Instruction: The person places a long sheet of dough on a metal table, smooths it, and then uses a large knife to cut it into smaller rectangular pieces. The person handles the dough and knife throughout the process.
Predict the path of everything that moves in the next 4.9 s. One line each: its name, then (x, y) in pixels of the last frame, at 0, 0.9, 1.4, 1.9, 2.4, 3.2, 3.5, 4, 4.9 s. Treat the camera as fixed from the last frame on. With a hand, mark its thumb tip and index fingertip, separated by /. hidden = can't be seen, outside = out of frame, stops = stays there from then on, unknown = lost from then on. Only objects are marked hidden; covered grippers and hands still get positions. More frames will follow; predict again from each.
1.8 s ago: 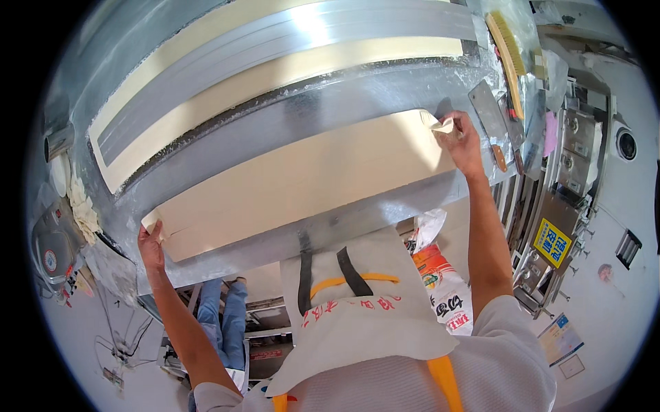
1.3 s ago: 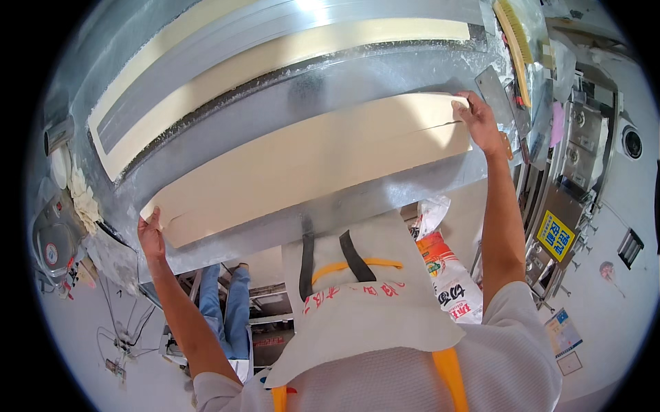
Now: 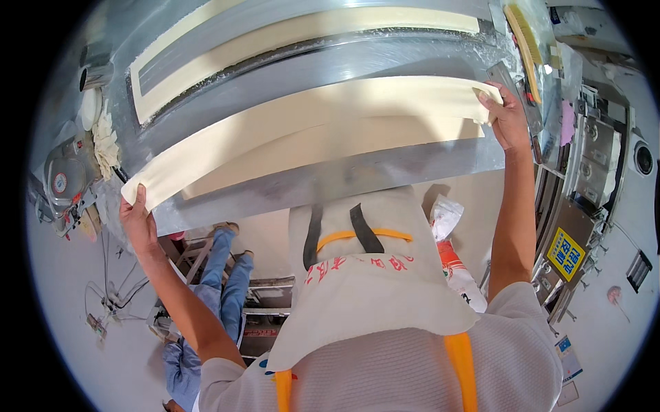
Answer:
long dough strip: (309, 107) (320, 144) (326, 137) (342, 140) (359, 138) (358, 142) (336, 149) (305, 151) (290, 163)
left hand: (139, 188)/(139, 181) (154, 221)/(152, 215) (153, 218)/(152, 211) (159, 214)/(160, 208) (161, 206)/(162, 201) (164, 205)/(164, 200) (165, 226)/(165, 212) (174, 206)/(172, 201) (182, 195)/(180, 190)
right hand: (482, 95)/(480, 84) (478, 132)/(479, 121) (478, 129)/(478, 120) (469, 125)/(473, 115) (474, 124)/(483, 116) (478, 125)/(483, 118) (483, 128)/(484, 123) (490, 127)/(492, 122) (498, 128)/(500, 122)

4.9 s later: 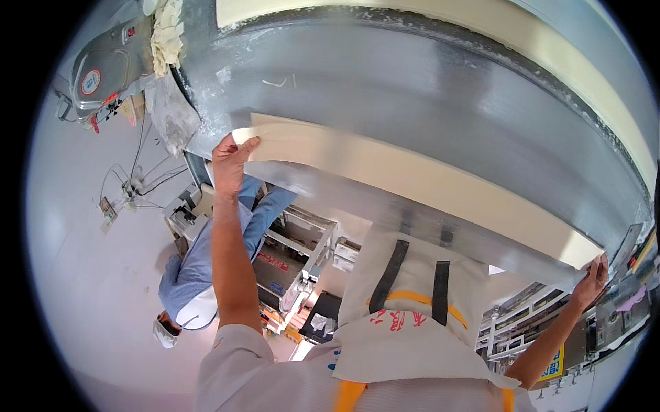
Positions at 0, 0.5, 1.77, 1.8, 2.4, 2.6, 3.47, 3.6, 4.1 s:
long dough strip: (418, 178) (414, 175) (449, 183) (450, 183) (467, 193) (465, 190) (441, 179) (440, 177) (406, 298)
left hand: (254, 140)/(253, 131) (254, 130)/(253, 124) (265, 126)/(260, 124) (265, 125)/(262, 123) (264, 128)/(262, 119) (265, 125)/(264, 116) (254, 108)/(256, 121) (254, 104)/(255, 117) (160, 127)/(167, 135)
right hand: (597, 260)/(601, 253) (599, 260)/(603, 253) (594, 248)/(594, 245) (593, 247)/(593, 245) (589, 256)/(590, 251) (589, 254)/(589, 245) (604, 239)/(595, 245) (604, 237)/(597, 245) (625, 308)/(624, 305)

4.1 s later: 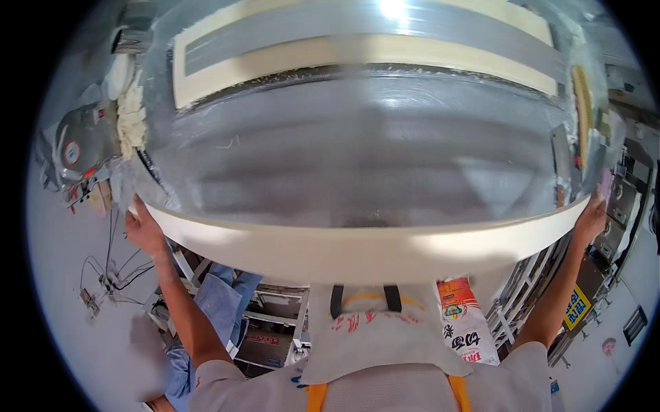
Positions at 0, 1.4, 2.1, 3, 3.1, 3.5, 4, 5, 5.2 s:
long dough strip: (363, 253) (327, 182) (326, 187) (320, 193) (322, 192) (331, 187) (338, 184) (394, 170) (405, 169)
left hand: (138, 193)/(143, 203) (162, 179)/(167, 189) (149, 180)/(155, 189) (158, 181)/(161, 192) (159, 181)/(162, 192) (158, 180)/(158, 191) (163, 177)/(161, 187) (291, 153)/(260, 148) (290, 151)/(258, 148)
right hand: (595, 190)/(595, 192) (560, 167)/(566, 162) (564, 173)/(570, 174) (567, 175)/(572, 172) (565, 173)/(571, 168) (561, 169)/(565, 173) (561, 168)/(565, 173) (548, 161)/(547, 166) (553, 163)/(545, 172)

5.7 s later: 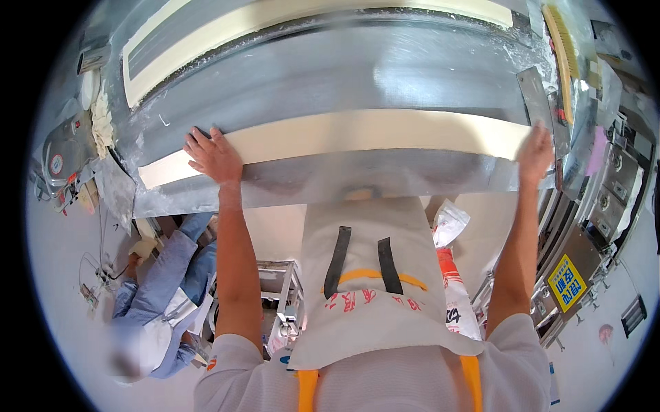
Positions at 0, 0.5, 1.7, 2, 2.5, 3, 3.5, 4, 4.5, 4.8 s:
long dough strip: (351, 131) (357, 135) (373, 132) (373, 132) (428, 128) stops
left hand: (215, 131)/(193, 129) (215, 130)/(194, 129) (213, 129)/(191, 128) (213, 131)/(190, 131) (371, 154)/(357, 103) (400, 152)/(398, 111) (408, 151)/(409, 114) (411, 147)/(419, 117) (406, 147)/(428, 120) (409, 146)/(428, 115)
right hand: (537, 123)/(535, 133) (571, 129)/(566, 136) (547, 128)/(548, 139) (538, 127)/(540, 138) (531, 160)/(541, 153) (503, 149)/(512, 117) (449, 143)/(445, 120) (435, 162)/(425, 153) (430, 159)/(421, 147) (432, 157)/(425, 146)

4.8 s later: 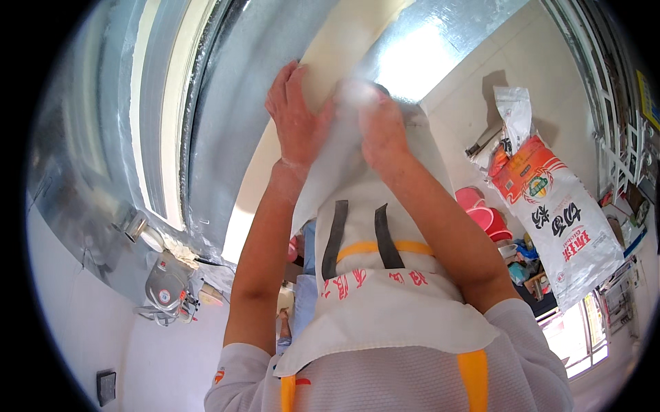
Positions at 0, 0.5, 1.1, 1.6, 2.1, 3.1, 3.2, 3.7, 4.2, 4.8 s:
left hand: (333, 98)/(304, 67) (332, 99)/(307, 73) (329, 97)/(306, 68) (329, 95)/(307, 68) (328, 104)/(325, 98) (367, 75)/(339, 35) (378, 69)/(350, 28) (442, 42)/(423, 1) (361, 146)/(348, 127) (335, 180)/(331, 164)
right hand: (351, 89)/(340, 86) (352, 83)/(346, 80) (341, 80)/(341, 77) (329, 71)/(341, 75) (342, 68)/(356, 73) (383, 2)/outside (392, 4)/outside outside unknown

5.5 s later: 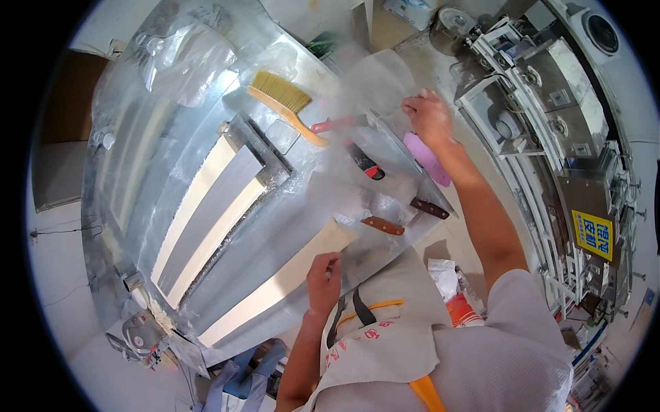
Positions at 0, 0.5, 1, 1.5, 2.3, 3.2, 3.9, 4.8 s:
cleaver with dark handle: (402, 193) (402, 193) (402, 193) (402, 193) (402, 193) (422, 206) (246, 323) (210, 340)
translucent plastic bag: (376, 88) (382, 70) (396, 76) (383, 85) (383, 94) (383, 94) hidden hidden
white square template: hidden hidden hidden hidden (345, 297) (305, 347) (268, 379) (206, 339)
left hand: (338, 262)/(338, 256) (364, 108)/(370, 102) (379, 90)/(380, 86) (339, 105)/(335, 95) (334, 297)/(339, 287) (300, 351)/(306, 344) (268, 382)/(269, 378) (210, 345)/(213, 346)
right hand: (408, 110)/(407, 100) (395, 31)/(396, 30) (416, 51)/(414, 52) (410, 73)/(408, 71) (385, 228)/(385, 214) (450, 227)/(458, 216) (282, 329)/(279, 321) (233, 353)/(233, 349)

